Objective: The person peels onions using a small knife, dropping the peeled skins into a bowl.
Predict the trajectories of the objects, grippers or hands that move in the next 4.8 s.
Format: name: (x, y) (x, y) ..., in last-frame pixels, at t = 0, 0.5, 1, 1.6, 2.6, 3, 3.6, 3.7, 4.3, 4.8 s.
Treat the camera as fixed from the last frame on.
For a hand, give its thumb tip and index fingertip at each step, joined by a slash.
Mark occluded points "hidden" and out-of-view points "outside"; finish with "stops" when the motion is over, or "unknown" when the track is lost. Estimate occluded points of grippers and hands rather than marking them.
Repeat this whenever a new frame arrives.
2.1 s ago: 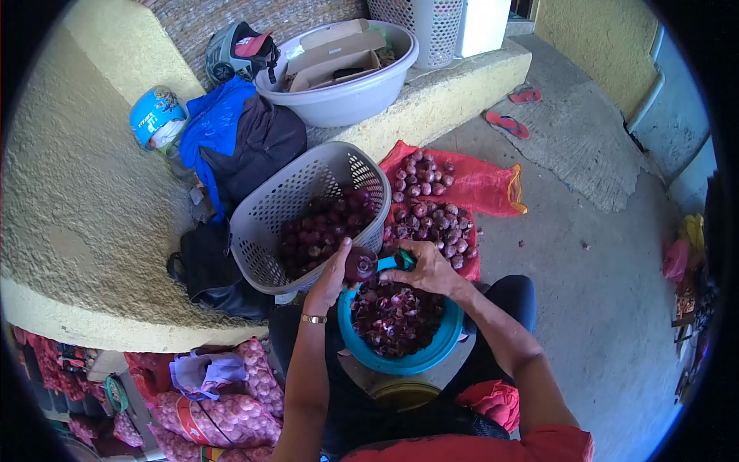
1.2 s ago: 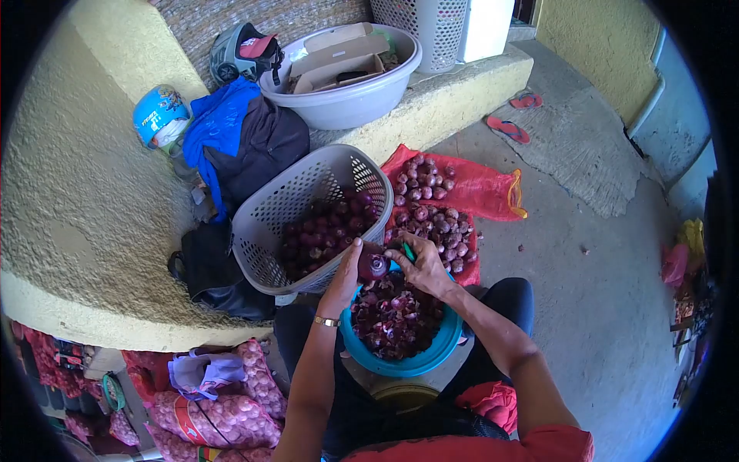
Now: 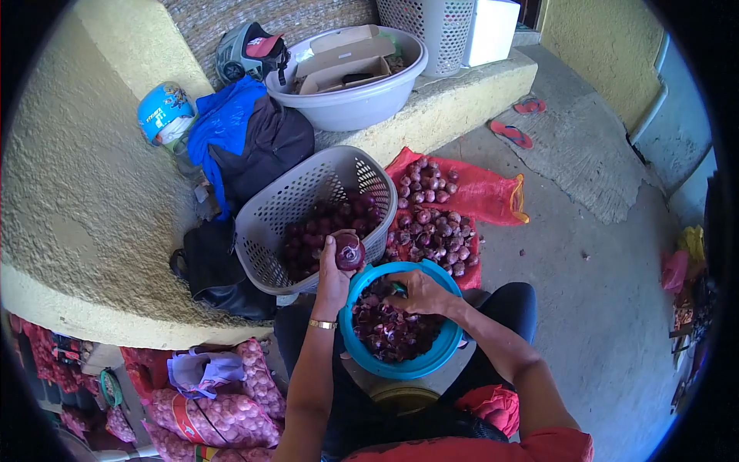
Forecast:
small green-handled knife: (397, 290) (409, 262) (400, 302) (400, 297) (402, 291) (402, 292) (411, 293) (417, 289) (430, 240) (435, 248)
large red onion: (348, 251) (370, 258) (351, 249) (357, 247) (335, 235) (334, 235) hidden hidden hidden hidden
left hand: (327, 236)/(350, 234) (353, 243)/(374, 242) (324, 237)/(352, 236) (351, 249)/(357, 232) (353, 246)/(316, 217) (348, 246)/(314, 217) (357, 219)/(363, 216) (377, 221)/(387, 216) (404, 228)/(413, 225) unknown
right hand: (387, 302)/(389, 289) (385, 262)/(389, 256) (398, 312)/(392, 303) (400, 313)/(393, 292) (397, 294)/(403, 292) (394, 293)/(405, 292) (405, 299)/(414, 296) (409, 294)/(416, 290) (430, 245)/(430, 238) (420, 244)/(426, 228)

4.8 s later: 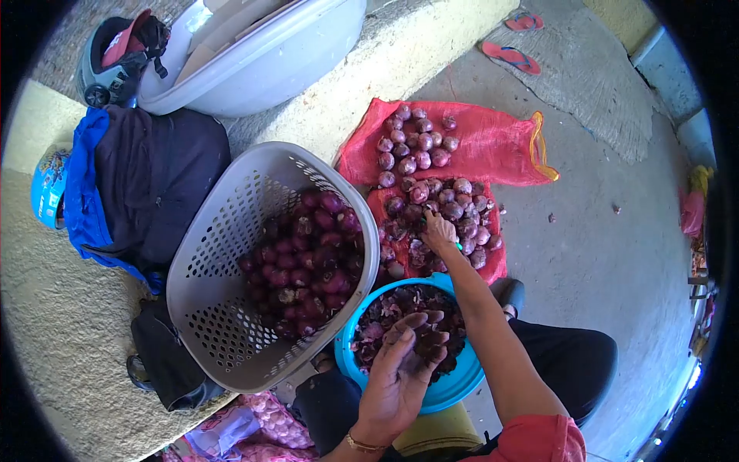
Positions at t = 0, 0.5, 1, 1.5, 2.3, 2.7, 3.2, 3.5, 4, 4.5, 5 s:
small green-handled knife: (443, 238) (444, 235) (464, 222) (497, 279) (486, 420) (416, 435) (428, 397) (420, 370) (416, 400) (426, 423) (414, 412)
red onion: hidden hidden (443, 214) (459, 280) (431, 446) (368, 450) (336, 445) (340, 457) (330, 436) (347, 436) (368, 429)
right hand: (423, 234)/(427, 212) (419, 238)/(436, 207) (443, 234)/(447, 208) (455, 322)/(463, 258) (448, 423)/(457, 424) (383, 444)/(389, 432) (405, 408)/(417, 394) (413, 387)/(418, 372) (402, 409)/(407, 396) (403, 442)/(410, 400) (402, 428)/(406, 398)

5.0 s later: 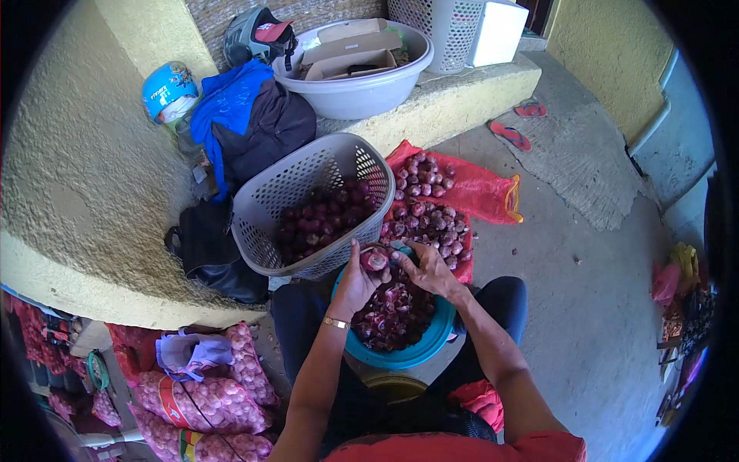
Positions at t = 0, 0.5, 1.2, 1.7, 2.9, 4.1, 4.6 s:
small green-handled knife: (403, 252) (404, 250) (410, 249) (415, 252) (393, 237) (420, 242) (432, 225)
left hand: (353, 240)/(380, 249) (345, 239)/(374, 245) (393, 260)/(374, 234) (394, 265)/(380, 239) (370, 240)/(373, 234) (400, 234)/(406, 230) (393, 240)/(399, 235)
right hand: (395, 258)/(399, 246) (395, 259)/(401, 251) (395, 264)/(393, 245) (393, 257)/(392, 247) (388, 245)/(394, 240) (421, 250)/(423, 239) (422, 231)/(433, 225)

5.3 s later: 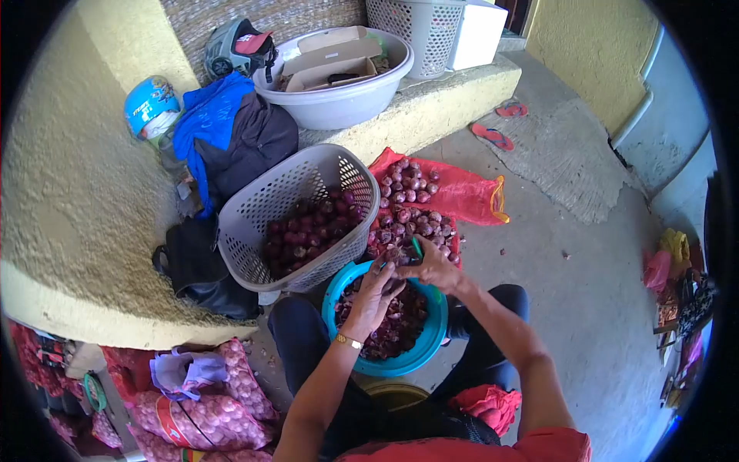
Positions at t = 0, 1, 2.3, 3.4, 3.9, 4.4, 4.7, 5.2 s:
small green-handled knife: (416, 247) (388, 272) (398, 264) (388, 275) (378, 281) (375, 279) (376, 279) (379, 291)
red onion: (396, 258) (366, 280) (363, 282) (347, 279) (355, 280) (353, 277) (355, 278) (348, 278)
left hand: (388, 266)/(391, 256) (369, 284)/(366, 272) (374, 291)/(355, 267) (354, 286)/(338, 266) (364, 283)/(344, 265) (364, 280)/(342, 266) (370, 283)/(346, 266) (359, 279)/(337, 263)
right hand: (398, 276)/(399, 248) (379, 296)/(384, 266) (384, 272)/(391, 280) (393, 286)/(395, 277) (382, 295)/(383, 283) (383, 297)/(382, 282) (384, 294)/(385, 282) (384, 304)/(386, 289)

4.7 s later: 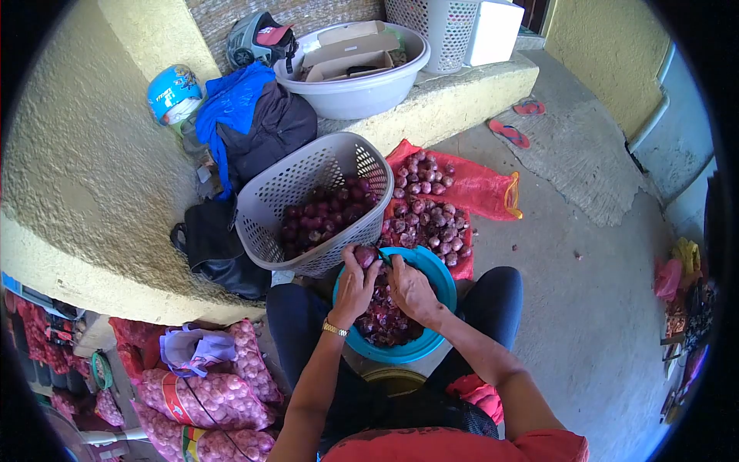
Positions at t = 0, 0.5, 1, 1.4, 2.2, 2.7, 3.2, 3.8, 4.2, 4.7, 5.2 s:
small green-handled knife: (385, 259) (389, 273) (403, 252) (411, 248) (398, 259) (394, 261) (390, 267) (395, 262) (385, 264) stops
red onion: (365, 256) (358, 255) (362, 254) (361, 255) (378, 265) (378, 269) (376, 274) (378, 266) (369, 261) stops
left hand: (378, 261)/(356, 244) (368, 257)/(348, 240) (371, 258)/(361, 244) (351, 246)/(357, 244) (361, 242)/(387, 254) (364, 244)/(380, 266) (362, 248)/(378, 267) (367, 244)/(380, 259) (353, 250)/(370, 247) (364, 247)/(377, 239) (360, 248)/(374, 238)
right hand: (392, 275)/(393, 262) (393, 286)/(395, 272) (402, 264)/(406, 250) (403, 258)/(412, 239) (381, 278)/(401, 254) (379, 282)/(405, 261) (376, 287)/(400, 270) (384, 275)/(398, 263) (369, 275)/(392, 266) (378, 273)/(391, 255) (377, 273)/(388, 254)

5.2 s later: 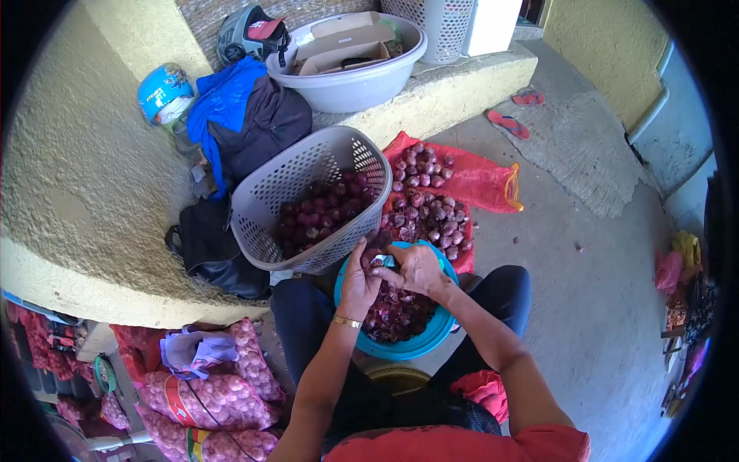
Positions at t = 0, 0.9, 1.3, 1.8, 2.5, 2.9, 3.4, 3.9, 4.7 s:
small green-handled knife: (387, 261) (390, 261) (383, 258) (385, 258) (405, 272) (401, 249) (400, 251) stops
red onion: (372, 261) (375, 262) (367, 260) (369, 257) (348, 250) (369, 247) (378, 250) stops
left hand: (359, 248)/(373, 236) (365, 246)/(375, 245) (355, 244)/(368, 235) (355, 245)/(366, 231) (329, 245)/(341, 236) (352, 245)/(360, 237) (362, 245)/(371, 238) stops
right hand: (376, 273)/(387, 253) (375, 277)/(396, 256) (370, 272)/(386, 259) (369, 269)/(383, 254) (399, 293)/(407, 265) (389, 260)/(404, 240) (385, 262)/(406, 245) (385, 265)/(406, 247) (386, 267)/(405, 252)

